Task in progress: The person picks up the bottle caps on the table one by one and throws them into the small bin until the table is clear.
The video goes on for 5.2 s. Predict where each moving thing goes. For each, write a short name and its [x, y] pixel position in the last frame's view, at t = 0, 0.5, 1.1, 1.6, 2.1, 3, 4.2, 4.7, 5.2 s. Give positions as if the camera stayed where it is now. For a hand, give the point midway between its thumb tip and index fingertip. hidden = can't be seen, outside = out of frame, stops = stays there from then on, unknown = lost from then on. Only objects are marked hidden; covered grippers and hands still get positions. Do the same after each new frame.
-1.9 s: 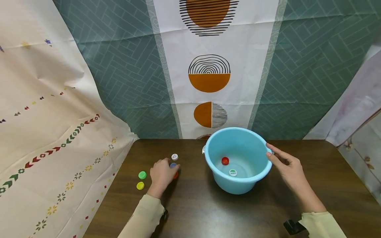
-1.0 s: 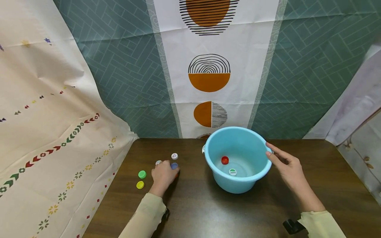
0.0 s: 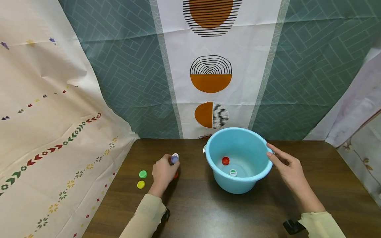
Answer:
translucent blue bottle cap: [174, 159] [177, 152] [177, 145] [183, 141] [189, 138] [198, 136] [215, 136] [221, 136] [229, 137]
left hand: [173, 160] [176, 153] [177, 146] [183, 141] [188, 138] [199, 136] [215, 136] [222, 136] [229, 138]

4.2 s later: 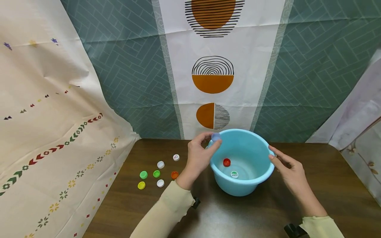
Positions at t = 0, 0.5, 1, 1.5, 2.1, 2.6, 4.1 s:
translucent blue bottle cap: [216, 138] [223, 137] [230, 139] [233, 139] [223, 172] stops
left hand: [217, 138] [223, 138] [231, 140] [234, 140] [238, 139] [235, 137] [175, 168]

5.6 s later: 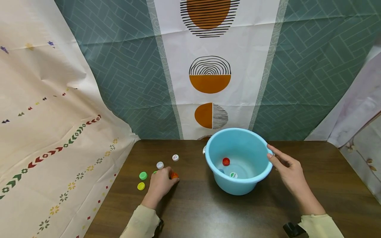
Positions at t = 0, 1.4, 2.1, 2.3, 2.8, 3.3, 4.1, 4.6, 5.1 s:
orange bottle cap: [174, 176] [177, 164] [179, 156] [182, 152] [186, 145] [191, 144] [204, 139] [212, 138] [219, 138]
left hand: [174, 178] [177, 166] [180, 157] [182, 153] [187, 147] [192, 145] [205, 140] [213, 140] [220, 140]

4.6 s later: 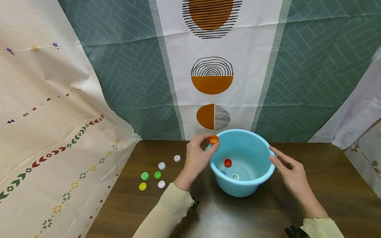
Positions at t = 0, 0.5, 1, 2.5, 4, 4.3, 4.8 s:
orange bottle cap: [214, 139] [221, 140] [226, 139] [222, 171] stops
left hand: [215, 141] [222, 141] [227, 141] [231, 140] [175, 157] [177, 159] [178, 161]

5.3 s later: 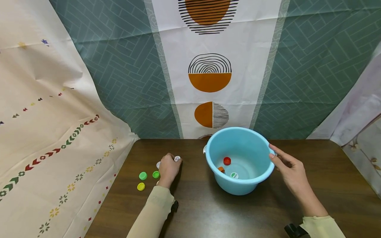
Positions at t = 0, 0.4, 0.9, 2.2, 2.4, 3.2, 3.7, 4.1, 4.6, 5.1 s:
white bottle cap with red print: [177, 159] [177, 158] [177, 157] [184, 142] [186, 140] [194, 138] [202, 138] [208, 138] [216, 138] [225, 140]
left hand: [176, 160] [176, 159] [176, 158] [185, 141] [186, 139] [196, 137] [204, 137] [209, 137] [218, 136] [226, 136]

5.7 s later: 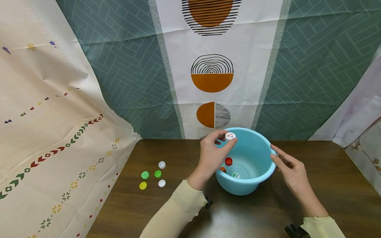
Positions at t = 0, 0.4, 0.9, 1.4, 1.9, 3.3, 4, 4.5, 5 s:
white bottle cap with red print: [230, 136] [234, 167] stops
plain white bottle cap: [162, 165] [162, 165] [162, 165] [162, 165] [162, 165] [162, 164] [164, 163] [170, 155] [174, 149]
left hand: [232, 137] [232, 136] [230, 135] [207, 140] [181, 149] [161, 167] [164, 165] [170, 155] [174, 149]

